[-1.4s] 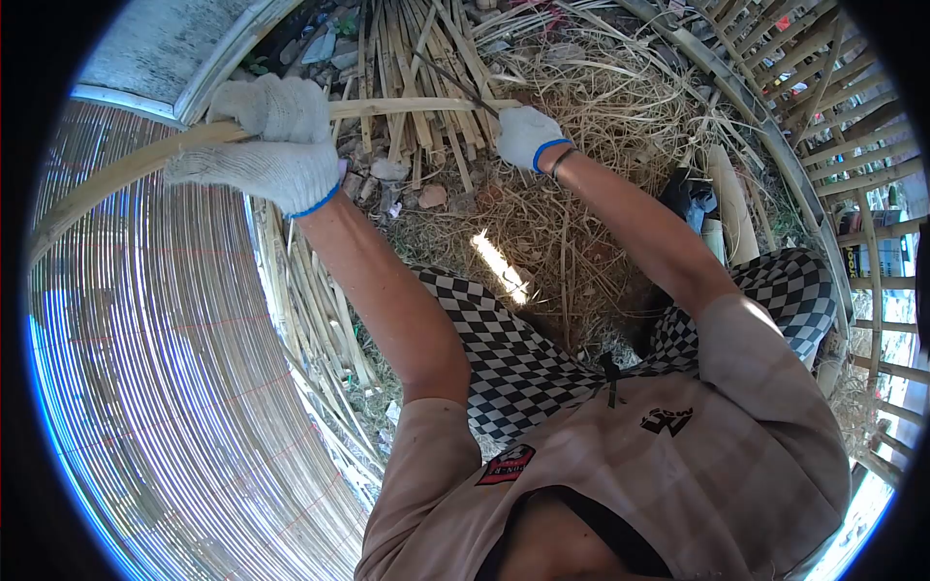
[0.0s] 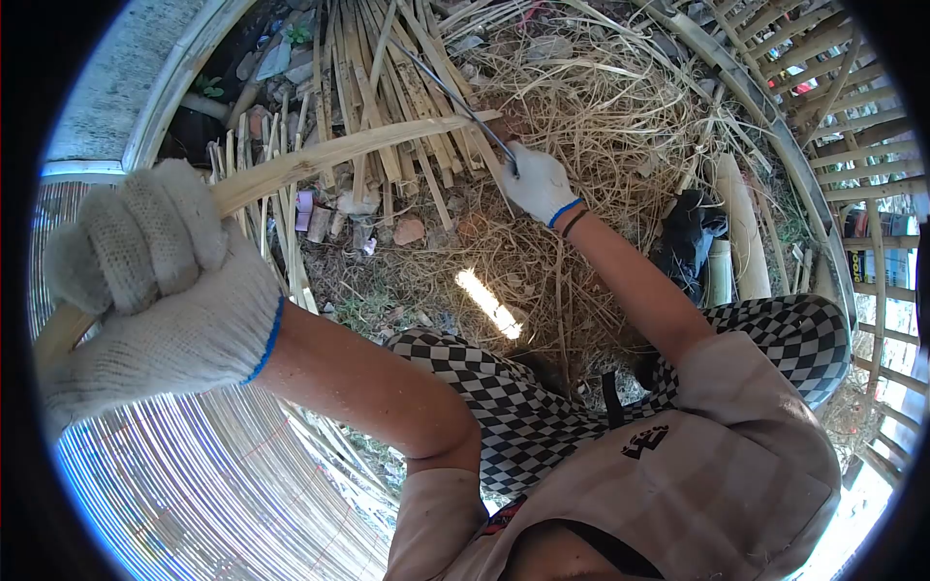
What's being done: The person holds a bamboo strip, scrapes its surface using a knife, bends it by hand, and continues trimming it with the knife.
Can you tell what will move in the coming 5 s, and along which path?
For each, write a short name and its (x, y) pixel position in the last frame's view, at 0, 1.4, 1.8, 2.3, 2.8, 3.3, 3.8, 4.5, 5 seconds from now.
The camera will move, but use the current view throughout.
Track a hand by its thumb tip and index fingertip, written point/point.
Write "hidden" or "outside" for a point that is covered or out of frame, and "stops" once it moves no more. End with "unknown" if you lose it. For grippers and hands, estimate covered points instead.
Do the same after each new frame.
long pale bamboo strip: (291, 166) (183, 246) (224, 249) (230, 235) (226, 228) (79, 321) (221, 258) stops
long dark-bladed knife: (472, 116) (528, 139) (392, 158) (410, 132) (526, 127) (464, 155) (422, 119) (453, 113) (452, 114)
left hand: (79, 419)/(120, 285) (96, 378)/(121, 267) (107, 394)/(121, 289) (102, 402)/(152, 303) (109, 382)/(152, 308) (83, 305)/(113, 258) (102, 338)/(153, 292) (119, 380)/(170, 320) (118, 377)/(169, 319)
right hand: (509, 168)/(516, 161) (538, 169)/(549, 174) (464, 195)/(480, 186) (467, 172)/(481, 169) (543, 161)/(552, 161) (507, 199)/(517, 202) (448, 156)/(466, 150) (478, 151)/(491, 155) (477, 153)/(488, 156)

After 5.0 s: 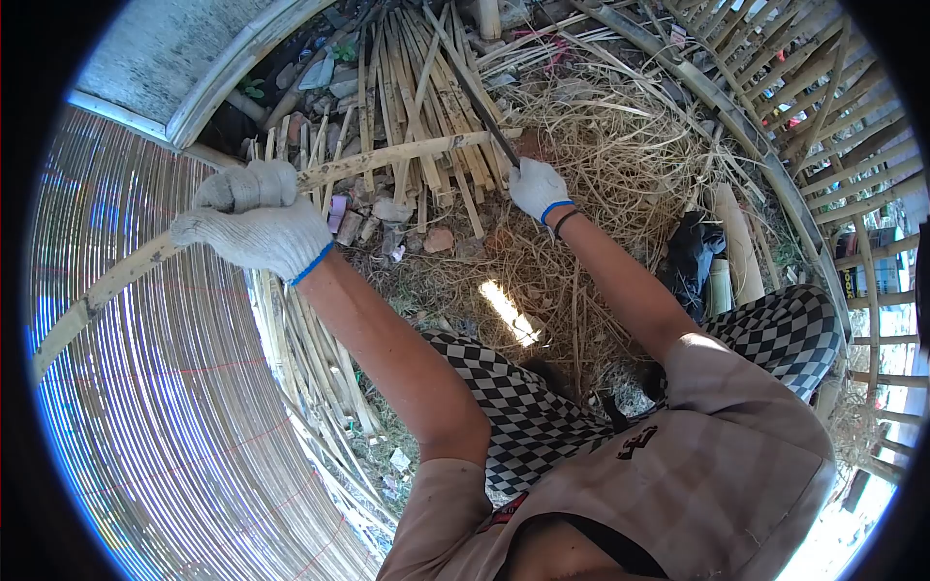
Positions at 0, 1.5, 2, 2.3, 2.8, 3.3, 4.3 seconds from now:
long pale bamboo strip: (320, 174) (287, 253) (288, 319) (332, 321) (332, 310) (431, 204) (456, 168)
long dark-bladed knife: (496, 132) (562, 191) stops
left hand: (168, 252)/(240, 224) (131, 359)/(150, 318) (119, 360)/(116, 348) (109, 317)/(111, 294) (153, 258)/(144, 220) (371, 134)/(369, 127) (434, 153)/(438, 133)
right hand: (512, 169)/(520, 174) (572, 178)/(579, 134) (648, 257)/(644, 233) (661, 318)/(658, 295) (672, 329)/(668, 337) (612, 306)/(618, 337) (558, 251)/(522, 280)

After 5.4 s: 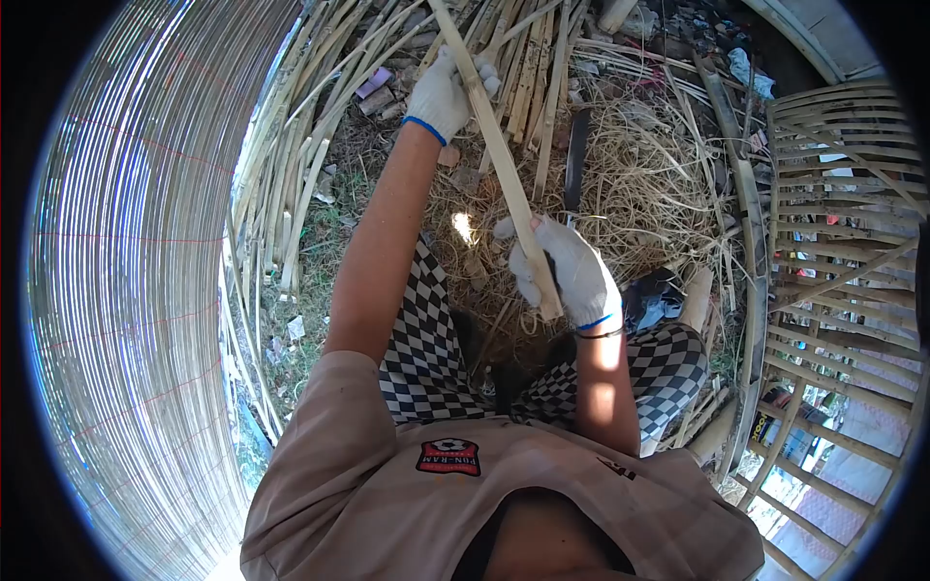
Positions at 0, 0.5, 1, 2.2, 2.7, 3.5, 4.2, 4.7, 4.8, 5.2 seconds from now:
long pale bamboo strip: (477, 94) (491, 93) (377, 11) outside (484, 52) (488, 54) (482, 57) (455, 48) stops
long dark-bladed knife: (574, 177) (574, 177) (573, 180) (581, 117) (536, 107) (536, 118) (525, 90) (547, 114) (533, 115) (539, 117)
left hand: (446, 50)/(472, 57) outside/(457, 30) (392, 16)/(443, 12) outside outside/(408, 30) (299, 4)/(409, 35) (300, 3)/(395, 44) outside/(375, 37) stops
right hand: (539, 216)/(505, 235) (566, 253)/(572, 252) (561, 228)/(582, 228) (581, 176)/(590, 178) (523, 182)/(545, 167) (515, 171)/(517, 175) (526, 158)/(526, 166) (525, 157)/(521, 164) (523, 166)/(519, 169) (538, 180)/(540, 181)

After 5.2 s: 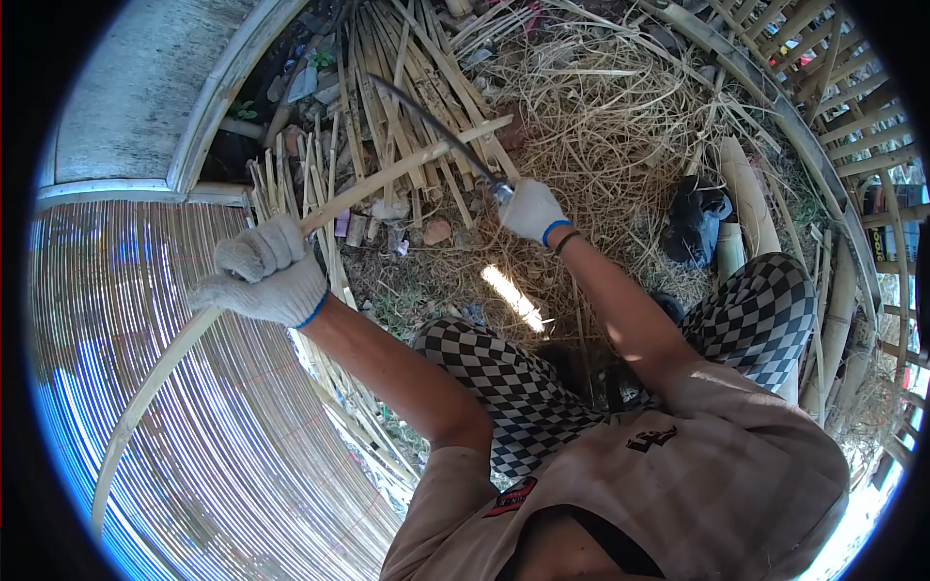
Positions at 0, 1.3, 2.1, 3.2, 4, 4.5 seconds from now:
long pale bamboo strip: (312, 221) (225, 318) (221, 319) (234, 348) (185, 410) (193, 383)
long dark-bladed knife: (465, 150) (513, 163) (432, 186) (416, 232) (368, 267) (325, 303)
left hand: (189, 313)/(255, 282) (201, 292)/(257, 298) (198, 286)/(251, 297) (196, 418)/(201, 361) (190, 465)/(208, 390) (190, 437)/(207, 392)
right hand: (509, 202)/(515, 199) (531, 202)/(536, 207) (463, 241)/(471, 237) (461, 290)/(473, 284) (412, 340)/(435, 330) (417, 362)/(413, 324)

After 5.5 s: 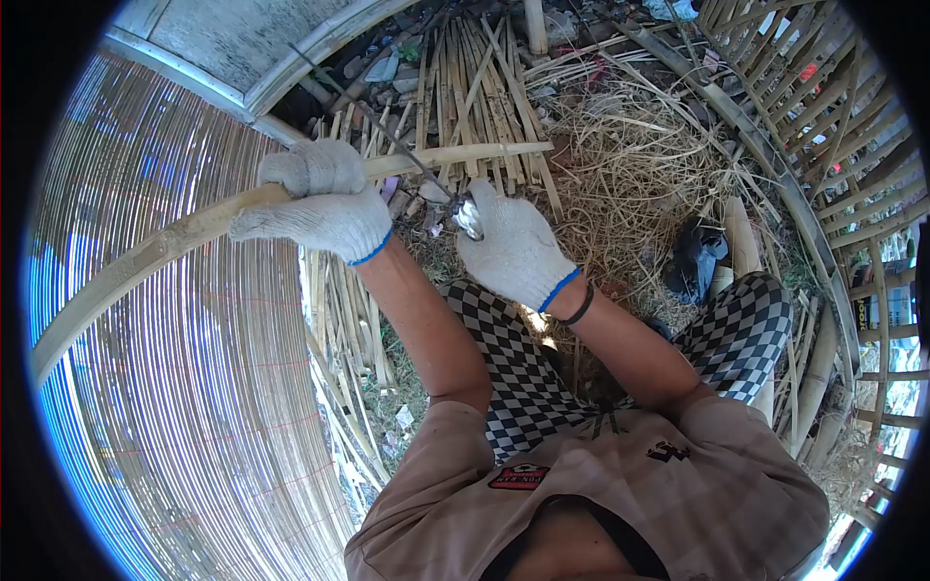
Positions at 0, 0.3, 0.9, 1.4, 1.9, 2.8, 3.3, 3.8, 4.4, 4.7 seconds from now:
long pale bamboo strip: (276, 195) (277, 195) (290, 195) (372, 167) (376, 164) (347, 167) (369, 202) (476, 126) (524, 111) (517, 125)
long dark-bladed knife: (414, 163) (430, 149) (470, 154) (541, 167) (523, 160) (581, 183) (591, 185) stops
left hand: (229, 244)/(306, 194) (232, 250)/(309, 202) (238, 253)/(319, 200) (228, 254)/(299, 204) (231, 245)/(310, 191) (348, 163)/(390, 143) (198, 266)/(249, 245) (400, 124)/(424, 126) (503, 117)/(506, 123) (578, 176)/(574, 194)
right hand: (470, 231)/(478, 206) (474, 217)/(483, 196) (511, 197)/(517, 181) (562, 211)/(567, 200) (550, 202)/(556, 188) (595, 218)/(613, 211) (626, 284)/(625, 265) (722, 195)/(726, 191) (618, 187)/(618, 193) (562, 202)/(560, 214)

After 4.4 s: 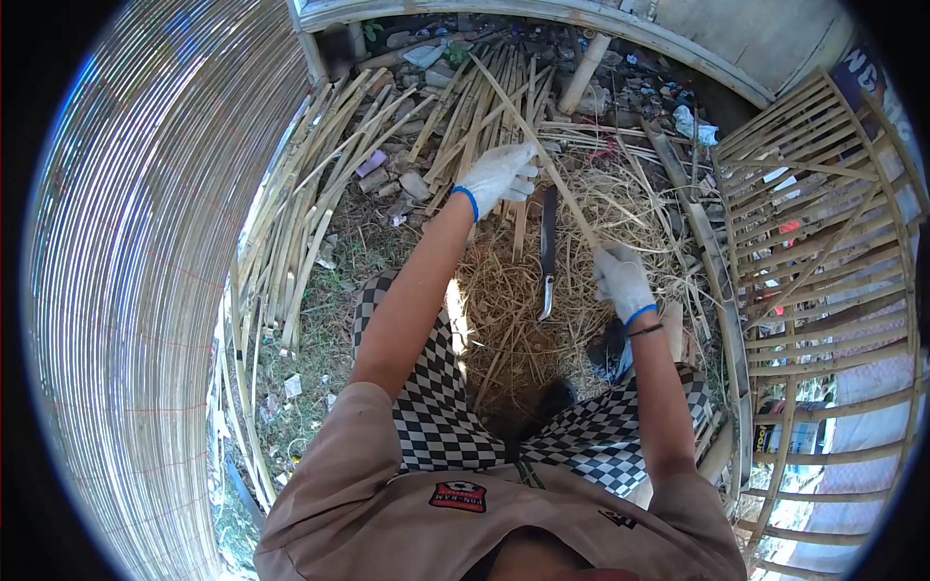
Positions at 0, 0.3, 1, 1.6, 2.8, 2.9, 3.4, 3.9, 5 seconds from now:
long pale bamboo strip: (541, 151) (528, 160) (502, 114) (507, 120) hidden hidden hidden hidden hidden
left hand: (535, 145)/(526, 153) (564, 225)/(550, 240) (492, 164)/(493, 177) (485, 185)/(445, 155) (437, 150)/(438, 140) (424, 160)/(427, 150) (271, 297)/(246, 296) (290, 299)/(269, 296) (304, 276)/(286, 291)
right hand: (597, 248)/(592, 254) (544, 240)/(535, 250) (509, 305)/(506, 300) (521, 280)/(520, 281) (514, 281)/(511, 282) (515, 279)/(516, 279) (511, 289)/(516, 279) (517, 288)/(528, 281) (514, 294)/(526, 282)

